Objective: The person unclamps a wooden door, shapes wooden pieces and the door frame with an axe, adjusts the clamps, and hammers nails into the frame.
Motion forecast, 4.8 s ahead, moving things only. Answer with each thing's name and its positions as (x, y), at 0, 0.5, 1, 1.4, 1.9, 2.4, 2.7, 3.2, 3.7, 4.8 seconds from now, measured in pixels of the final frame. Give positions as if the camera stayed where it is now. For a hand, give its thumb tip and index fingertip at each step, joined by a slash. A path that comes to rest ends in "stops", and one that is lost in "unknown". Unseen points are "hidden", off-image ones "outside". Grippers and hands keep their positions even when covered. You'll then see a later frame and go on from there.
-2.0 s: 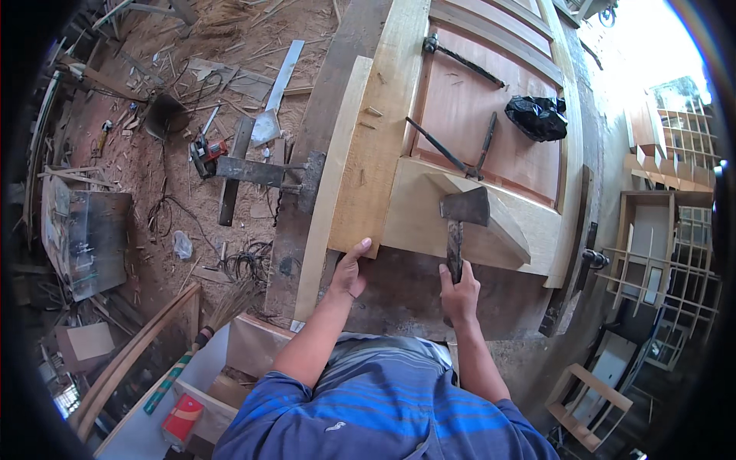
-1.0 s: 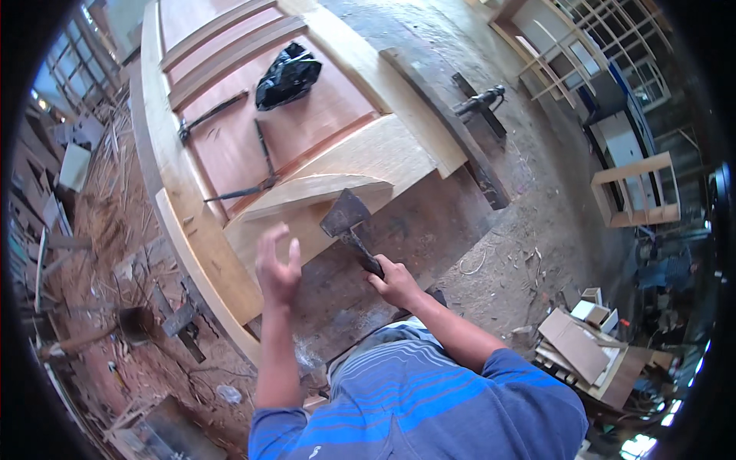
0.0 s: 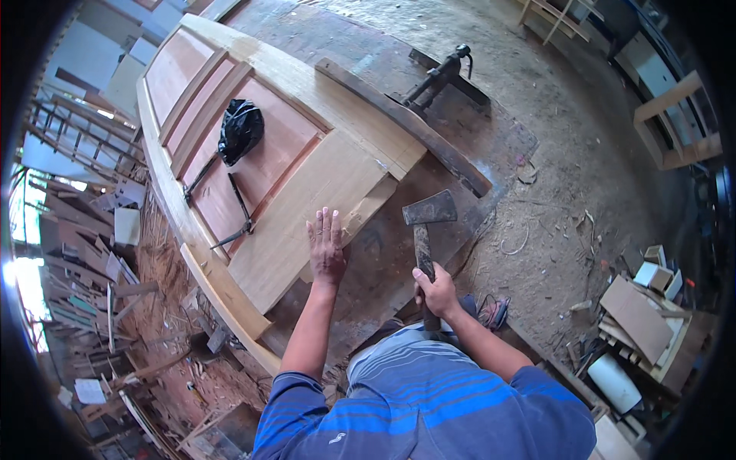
axe with dark wooden handle: (424, 245) (372, 245) (361, 241) (382, 250) (366, 247) (406, 256) (408, 253) (408, 253) (408, 253) (399, 267)
curved wooden block: (358, 219) (358, 213) (357, 211) (355, 220) (355, 218) (313, 260) (303, 294) (362, 234) (360, 215) (362, 219)
left hand: (344, 240)/(335, 212) (343, 230)/(335, 207) (331, 241)/(331, 214) (340, 251)/(332, 216) (336, 254)/(329, 223) (293, 282)/(294, 248) (289, 307)/(297, 276) (358, 276)/(342, 245) (332, 266)/(328, 227) (329, 249)/(340, 224)
right hand: (415, 271)/(419, 277) (355, 244)/(349, 251) (343, 236)/(331, 253) (364, 248)/(358, 254) (347, 247)/(342, 256) (392, 276)/(412, 278) (342, 298)/(331, 265) (328, 281)/(330, 264) (321, 253)/(332, 258) (379, 268)/(386, 265)

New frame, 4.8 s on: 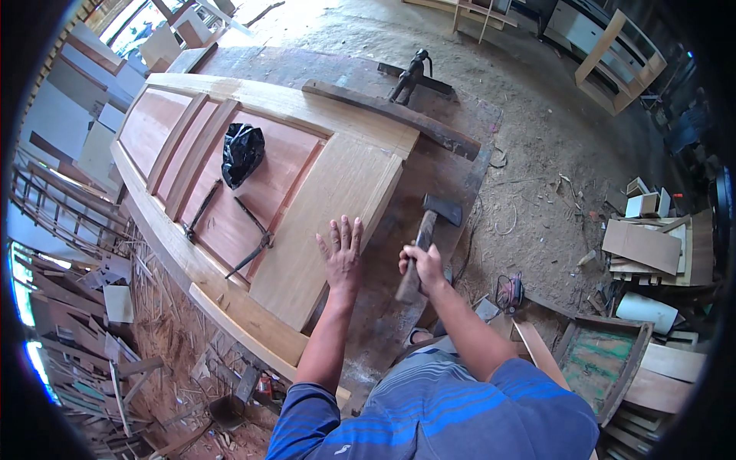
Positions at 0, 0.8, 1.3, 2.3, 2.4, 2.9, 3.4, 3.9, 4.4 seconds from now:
axe with dark wooden handle: (428, 232) (468, 223) (402, 222) (404, 219) (411, 216) (441, 214) (435, 194) stops
curved wooden block: (377, 209) (374, 204) (373, 201) (380, 199) (381, 200) (382, 270) (387, 262) (360, 288) (341, 272)
left hand: (350, 250)/(357, 219) (352, 248)/(358, 220) (363, 242)/(359, 217) (359, 243)/(359, 216) (357, 243)/(359, 216) (377, 318)/(361, 294) (407, 271)/(381, 263) (334, 307)/(345, 300) (317, 284)/(335, 281)
right hand: (407, 246)/(412, 244) (466, 226)/(463, 235) (392, 224)/(392, 233) (387, 221)/(390, 230) (394, 223)/(399, 230) (455, 243)/(460, 238) (465, 209)/(464, 204) (465, 196)/(465, 192) (478, 186)/(463, 174)

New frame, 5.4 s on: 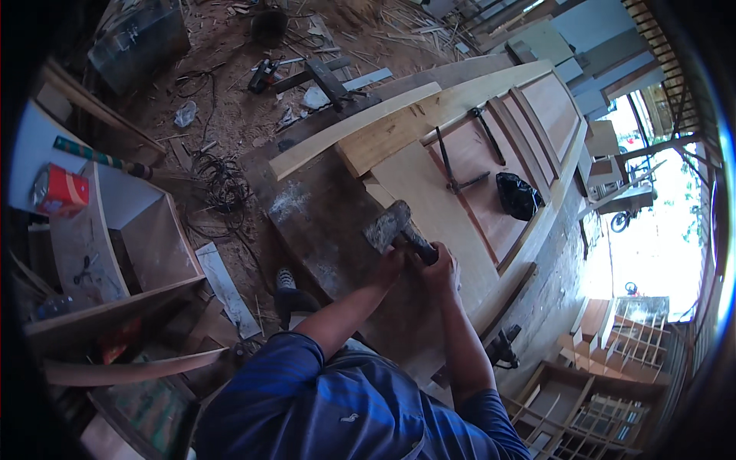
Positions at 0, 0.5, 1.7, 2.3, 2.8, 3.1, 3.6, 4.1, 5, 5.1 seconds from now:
axe with dark wooden handle: (403, 232) (415, 215) (376, 225) (369, 206) (235, 344) (387, 218) (441, 313) (415, 336) (417, 348) (417, 352)
curved wooden block: (382, 198) (401, 231) (386, 201) (388, 193) (393, 223) (404, 228) (397, 238) (395, 256) (397, 249) (397, 249)
left hand: (413, 239)/(408, 233) (411, 228)/(405, 221) (412, 231)/(407, 223) (416, 230)/(409, 220) (405, 231)/(399, 227) (412, 227)/(415, 227) (412, 247)/(410, 251) (390, 248)/(366, 246) (370, 174)/(367, 184) (369, 174)/(366, 183)
right hand: (416, 256)/(431, 245) (442, 240)/(452, 228) (398, 236)/(403, 228) (396, 216)/(399, 209) (290, 338)/(290, 322) (416, 227)/(417, 223) (430, 339)/(434, 346) (408, 362)/(417, 367) (405, 365)/(410, 373) (406, 368)/(411, 375)

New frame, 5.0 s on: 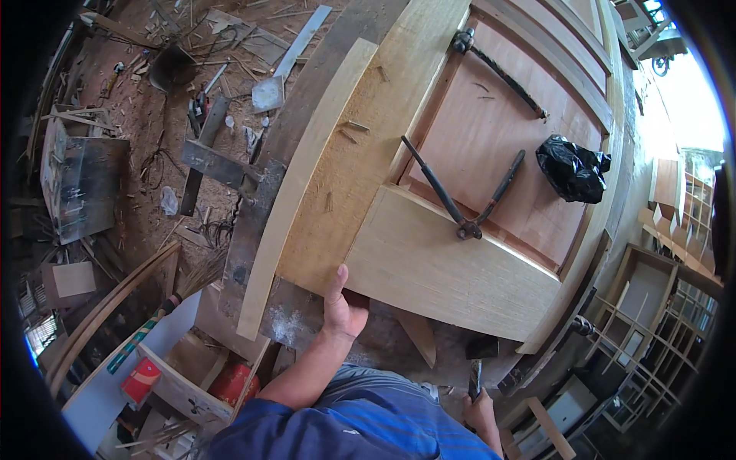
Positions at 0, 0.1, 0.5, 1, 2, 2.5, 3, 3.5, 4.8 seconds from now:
axe with dark wooden handle: (478, 367) (479, 368) (478, 366) (461, 354) (492, 276) (503, 278) stops
ball-peen hammer: (499, 72) (499, 72) (499, 72) (499, 72) (499, 72) (502, 68) (513, 96) (428, 239) (420, 233)
left hand: (343, 267)/(354, 250) (343, 268)/(352, 250) (344, 265)/(352, 247) (335, 253)/(349, 237) (383, 239)/(373, 198) (385, 243)/(376, 205) (381, 241)/(377, 209) (343, 121)/(351, 111) (329, 146)/(330, 130)
right hand: (464, 396)/(473, 395) (466, 397)/(475, 395) (466, 394)/(476, 394) (447, 385)/(455, 383) (494, 313)/(511, 303) (519, 111)/(526, 95) (513, 137)/(511, 144) (430, 272)/(440, 265) (424, 266)/(436, 258)

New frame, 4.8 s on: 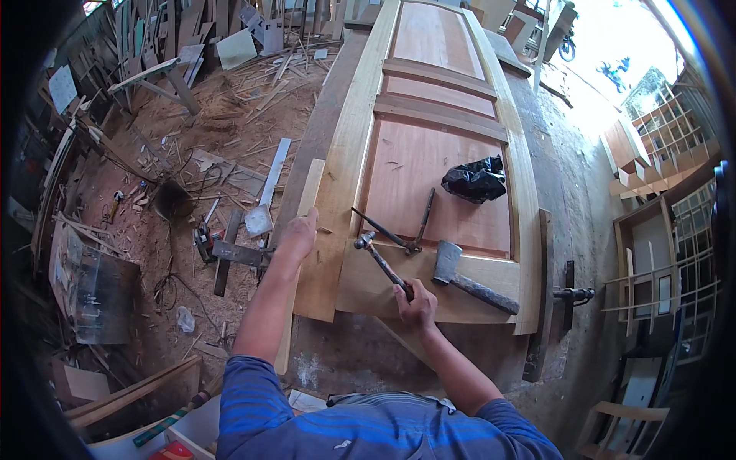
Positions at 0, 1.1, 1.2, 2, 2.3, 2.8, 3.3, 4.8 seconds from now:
ball-peen hammer: (383, 263) (389, 262) (391, 261) (377, 261) (370, 251) (377, 238) (370, 254) (361, 257)
left hand: (313, 231)/(312, 221) (344, 249)/(339, 246) (342, 247)/(337, 244) (341, 244)/(331, 234) (341, 244)/(325, 230) (329, 245)/(316, 229) (314, 255)/(309, 237) (315, 253)/(314, 243)
right hand: (396, 287)/(405, 283) (399, 290)/(404, 288) (399, 291)/(403, 288) (393, 287)/(399, 281) (390, 276)/(394, 268) (393, 269)/(398, 262) (389, 274)/(398, 273) (380, 279)/(390, 273)

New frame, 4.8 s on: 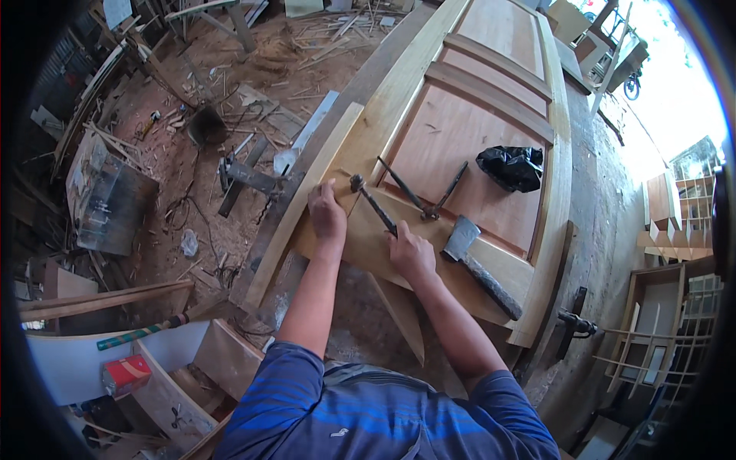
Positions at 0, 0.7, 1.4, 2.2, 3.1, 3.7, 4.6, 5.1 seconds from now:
ball-peen hammer: (376, 208) (381, 206) (394, 203) (383, 207) (377, 212) (377, 217) (386, 216) (356, 218)
left hand: (330, 193)/(332, 182) (331, 199)/(327, 198) (344, 192)/(339, 188) (350, 197)/(343, 181) (347, 201)/(342, 185) (329, 197)/(335, 178) (328, 198)/(334, 179) (314, 185)/(318, 170)
right hand: (389, 236)/(401, 233) (390, 233)/(402, 234) (400, 230)/(407, 233) (394, 235)/(404, 240) (391, 238)/(403, 239) (390, 244)/(401, 244) (387, 247)/(399, 249) (373, 240)/(381, 237)

